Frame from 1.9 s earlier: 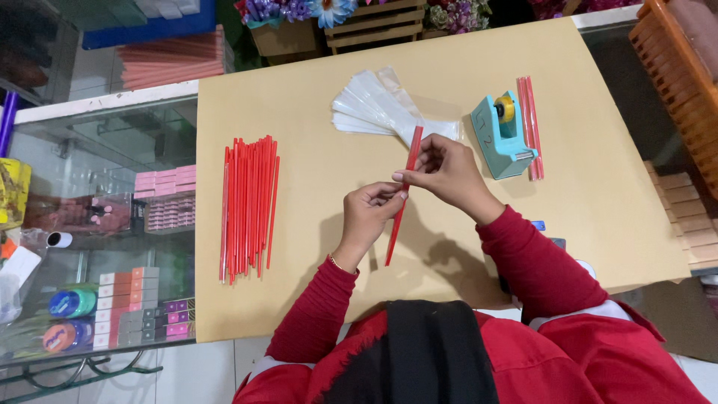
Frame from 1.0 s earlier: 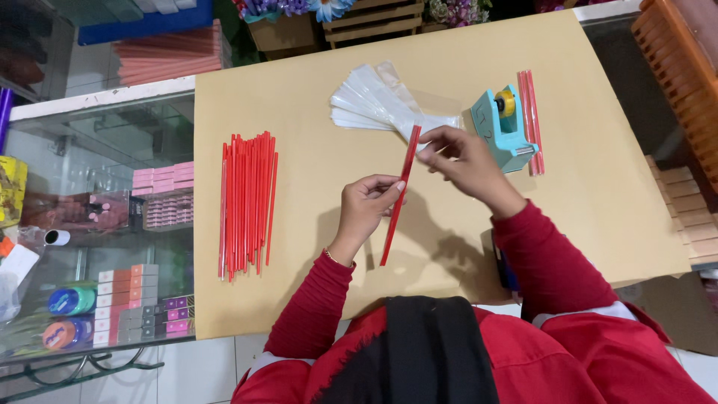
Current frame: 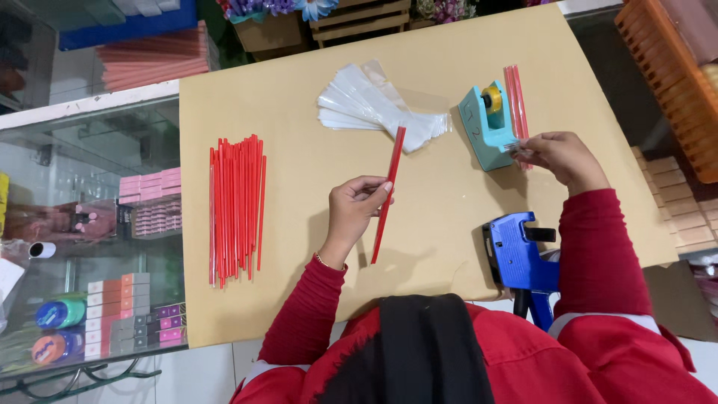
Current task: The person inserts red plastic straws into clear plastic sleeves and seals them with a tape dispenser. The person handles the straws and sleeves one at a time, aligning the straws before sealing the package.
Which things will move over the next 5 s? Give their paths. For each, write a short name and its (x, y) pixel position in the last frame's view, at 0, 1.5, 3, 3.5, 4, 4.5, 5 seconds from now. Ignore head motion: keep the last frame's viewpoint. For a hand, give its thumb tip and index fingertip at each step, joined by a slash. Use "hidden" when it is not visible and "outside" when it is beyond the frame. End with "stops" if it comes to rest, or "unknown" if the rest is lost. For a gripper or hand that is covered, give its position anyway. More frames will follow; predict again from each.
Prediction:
left hand: (389, 185)/(389, 183) (391, 179)/(389, 173) (394, 181)/(394, 174) (396, 186)/(403, 181) (390, 177)/(393, 173) (397, 180)/(395, 169) (393, 177)/(391, 166)
right hand: (523, 143)/(516, 147) (393, 157)/(395, 152) (391, 158)/(415, 113) (408, 154)/(397, 156) (394, 177)/(385, 150) (390, 161)/(392, 152) (392, 159)/(394, 150)

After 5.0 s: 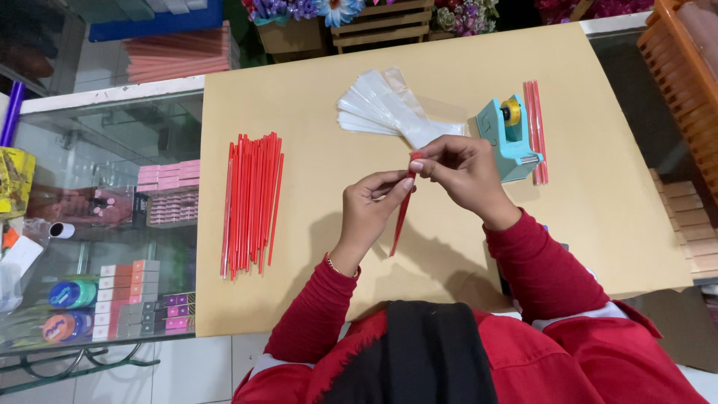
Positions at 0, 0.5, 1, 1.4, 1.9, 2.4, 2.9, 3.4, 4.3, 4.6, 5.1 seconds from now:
red straws in clear plastic sleeve: (405, 202) (411, 218) (404, 210) stops
left hand: (411, 181)/(410, 171) (419, 191)/(421, 185) (413, 184)/(412, 175) (418, 187)/(417, 180) (411, 186)/(411, 184) (413, 190)/(413, 186) (411, 188)/(411, 184) (415, 181)/(413, 175) (409, 181)/(407, 176) stops
right hand: (412, 164)/(414, 155) (415, 173)/(412, 159) (415, 156)/(416, 150) (425, 154)/(426, 149) (544, 150)/(546, 152) (531, 149)/(531, 158) (540, 167)/(533, 171) (515, 181)/(522, 183) (422, 162)/(421, 162) (421, 161)/(421, 160) (414, 157)/(424, 156)

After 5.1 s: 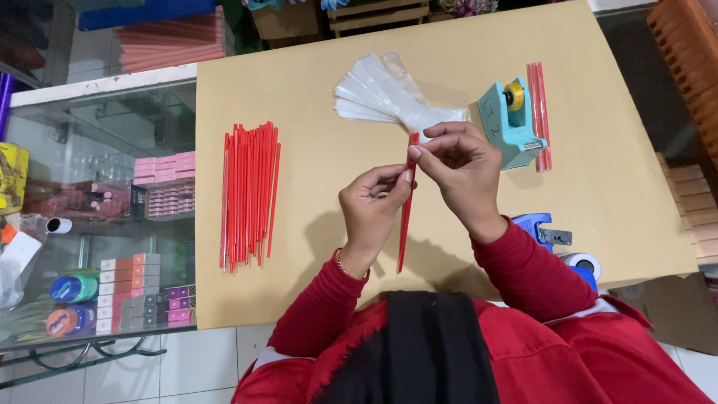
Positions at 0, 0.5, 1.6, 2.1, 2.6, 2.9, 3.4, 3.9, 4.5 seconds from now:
red straws in clear plastic sleeve: (407, 202) (410, 217) (401, 195) (385, 151) (363, 120) (371, 108) (413, 116) (434, 104) (440, 96)
left hand: (410, 174)/(406, 166) (417, 180)/(416, 172) (397, 161)/(398, 154) (397, 171)/(389, 154) (390, 162)/(384, 145) (400, 168)/(403, 163) (411, 181)/(415, 176) stops
right hand: (412, 146)/(423, 144) (417, 135)/(438, 102) (406, 179)/(399, 135) (417, 199)/(413, 179) (419, 200)/(407, 189) (410, 203)/(401, 189) (406, 151)/(409, 134) (424, 124)/(424, 118) (427, 118)/(429, 114)

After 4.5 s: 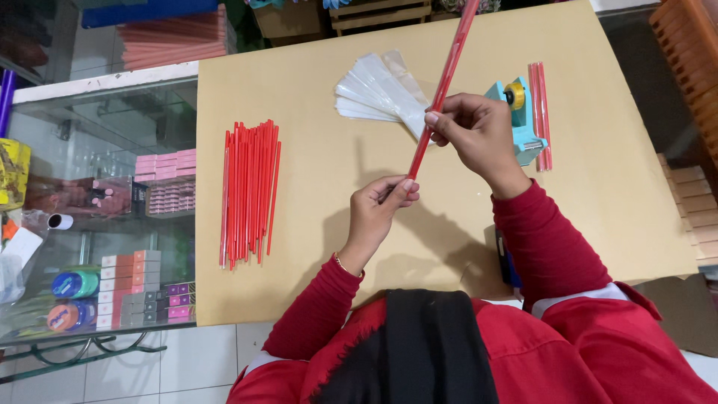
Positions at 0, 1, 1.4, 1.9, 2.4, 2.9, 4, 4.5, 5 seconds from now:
red straws in clear plastic sleeve: (441, 94) (447, 98) (444, 99) (444, 101) (428, 100) (424, 104) (436, 100) (438, 107) (424, 93)
left hand: (408, 183)/(412, 177) (412, 185)/(414, 178) (411, 186)/(415, 179) (416, 185)/(418, 175) (416, 180)/(416, 170) (413, 180)/(412, 170) (421, 190)/(419, 179) (414, 193)/(420, 186) (412, 183)/(415, 175)
right hand: (428, 116)/(430, 112) (537, 137)/(537, 142) (546, 148)/(539, 154) (513, 172)/(519, 173) (435, 147)/(435, 147) (420, 141)/(421, 143) (427, 134)/(436, 118) (426, 149)/(415, 146) (409, 170)/(404, 148)

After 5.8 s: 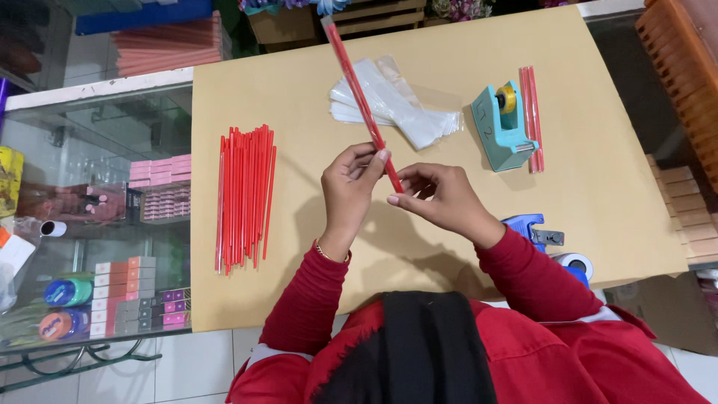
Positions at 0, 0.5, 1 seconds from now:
right hand: (394, 201)/(395, 180) (405, 193)/(404, 182) (534, 141)/(536, 141)

